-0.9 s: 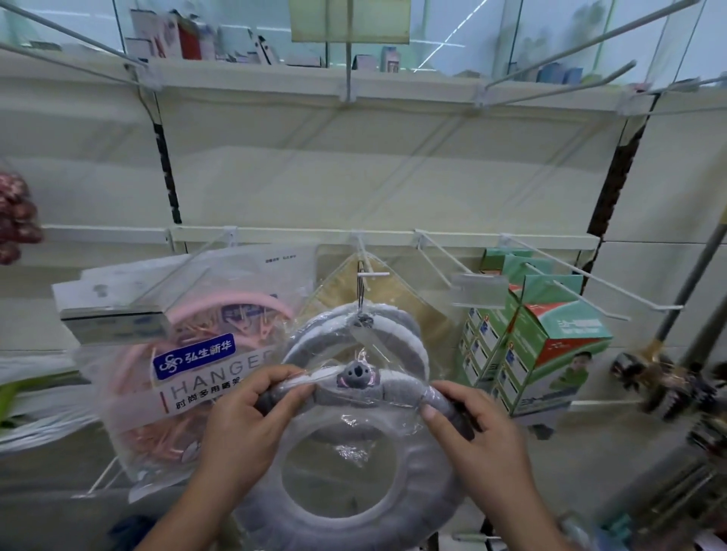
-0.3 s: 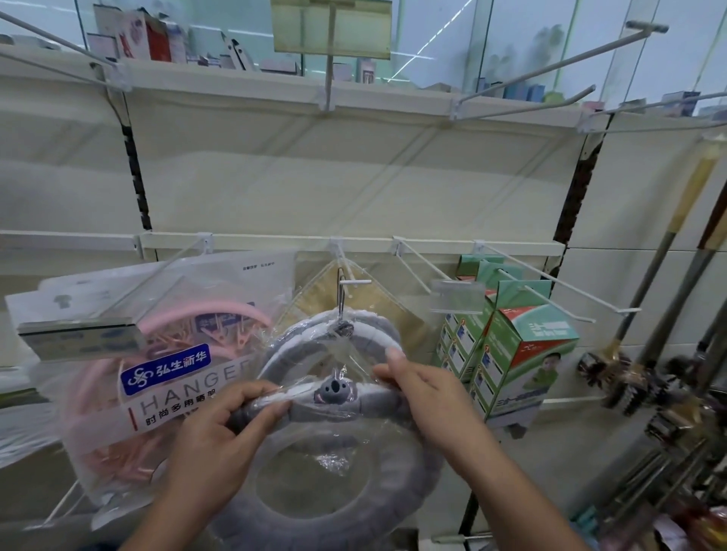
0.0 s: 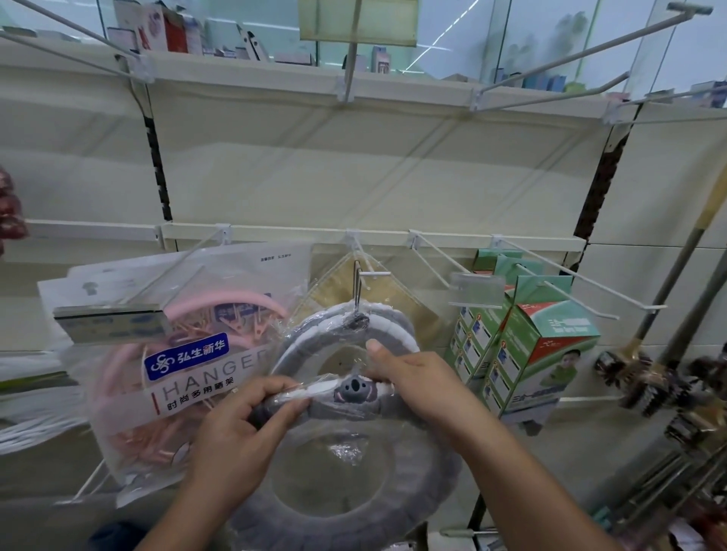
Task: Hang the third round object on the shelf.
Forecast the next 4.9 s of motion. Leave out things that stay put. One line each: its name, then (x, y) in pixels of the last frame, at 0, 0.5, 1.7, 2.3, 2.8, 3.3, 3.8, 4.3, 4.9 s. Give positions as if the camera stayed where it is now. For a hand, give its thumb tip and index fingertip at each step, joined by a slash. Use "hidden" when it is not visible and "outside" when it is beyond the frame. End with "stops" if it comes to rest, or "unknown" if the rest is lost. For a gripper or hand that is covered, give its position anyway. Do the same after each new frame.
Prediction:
gray toilet seat cover in clear plastic: (338, 464) (343, 475) (348, 475) (355, 462) (360, 464) (358, 463) (362, 461) (359, 432) (356, 389)
left hand: (303, 406)/(305, 397) (306, 416)/(305, 402) (315, 420)/(314, 403) (350, 323)/(353, 316) (378, 340)/(381, 336) (382, 342)/(382, 339) (361, 331)/(356, 328) (358, 307)/(355, 303) (357, 289)/(354, 286)
right hand: (368, 340)/(374, 373) (353, 370)/(351, 372) (383, 350)/(378, 347) (384, 345)/(380, 344) (387, 344)/(385, 340) (384, 346)/(381, 343) (390, 340)/(389, 337) (383, 311)/(382, 313) (378, 294)/(376, 293)

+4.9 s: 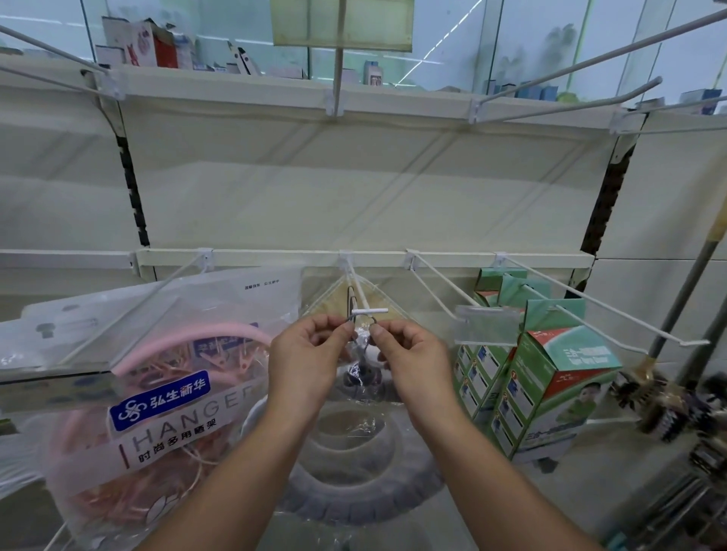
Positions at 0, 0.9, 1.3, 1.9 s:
gray toilet seat cover in clear plastic: (350, 443) (346, 423) (342, 430) (346, 433)
left hand: (350, 325)/(346, 321) (352, 332)/(351, 326) (345, 341)/(345, 335) (321, 366)/(322, 363)
right hand: (374, 328)/(371, 328) (360, 335)/(356, 333) (359, 339)/(364, 324) (375, 364)/(382, 338)

